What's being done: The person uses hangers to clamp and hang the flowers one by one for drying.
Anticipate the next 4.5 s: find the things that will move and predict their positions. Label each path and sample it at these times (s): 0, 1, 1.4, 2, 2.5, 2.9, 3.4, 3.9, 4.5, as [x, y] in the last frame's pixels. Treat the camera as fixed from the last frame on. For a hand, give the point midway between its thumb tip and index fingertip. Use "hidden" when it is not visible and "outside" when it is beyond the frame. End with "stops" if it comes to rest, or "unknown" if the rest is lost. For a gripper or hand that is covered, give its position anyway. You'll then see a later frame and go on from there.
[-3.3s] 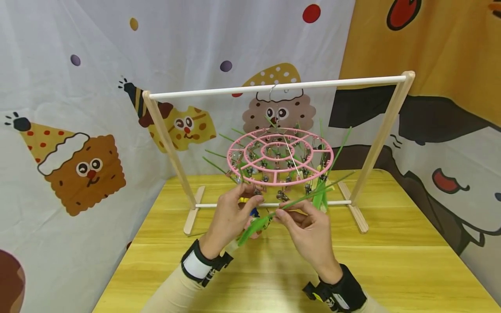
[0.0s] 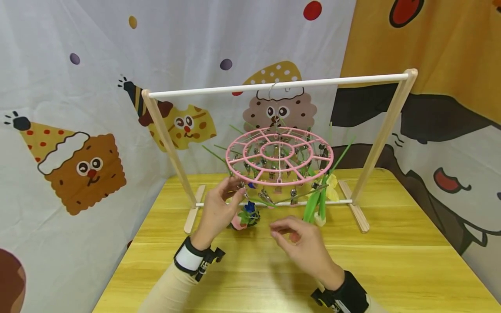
blue rose with dark leaves: [250, 212] [250, 212] [250, 212] [245, 216] [247, 221] [253, 230] [263, 233] [274, 244] [271, 245]
left hand: [248, 185] [223, 191] [217, 220] [219, 234] [221, 238] [229, 243] [239, 250] [238, 257] [238, 240]
right hand: [273, 233] [261, 242] [254, 244] [247, 241] [243, 237] [241, 238] [245, 248] [251, 255] [245, 245]

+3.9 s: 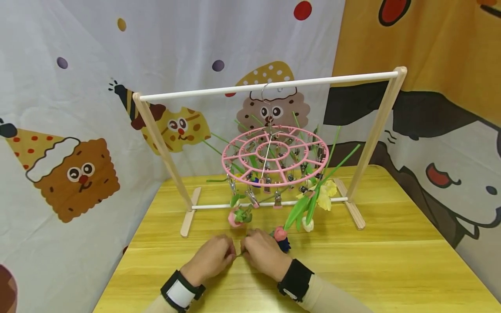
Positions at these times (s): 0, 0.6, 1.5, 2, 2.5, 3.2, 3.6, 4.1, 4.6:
blue rose with dark leaves: [268, 245] [267, 244] [253, 244] [244, 237] [253, 240] [256, 232] [259, 233] [262, 227] [260, 221]
left hand: [235, 259] [234, 241] [241, 220] [241, 208] [266, 209] [276, 199] [275, 196] [277, 195] [268, 198]
right hand: [247, 256] [241, 246] [242, 232] [253, 232] [270, 224] [279, 214] [279, 213] [282, 211] [284, 209]

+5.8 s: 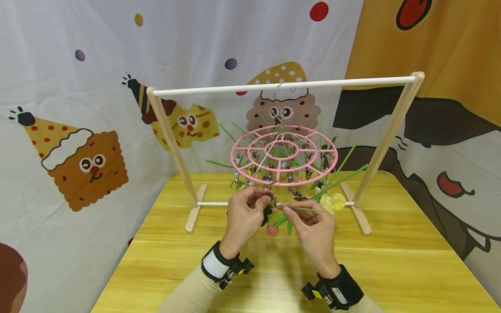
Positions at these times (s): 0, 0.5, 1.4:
blue rose with dark leaves: [267, 214] [266, 211] [251, 212]
left hand: [274, 196] [272, 194] [254, 189]
right hand: [290, 209] [290, 208] [293, 224]

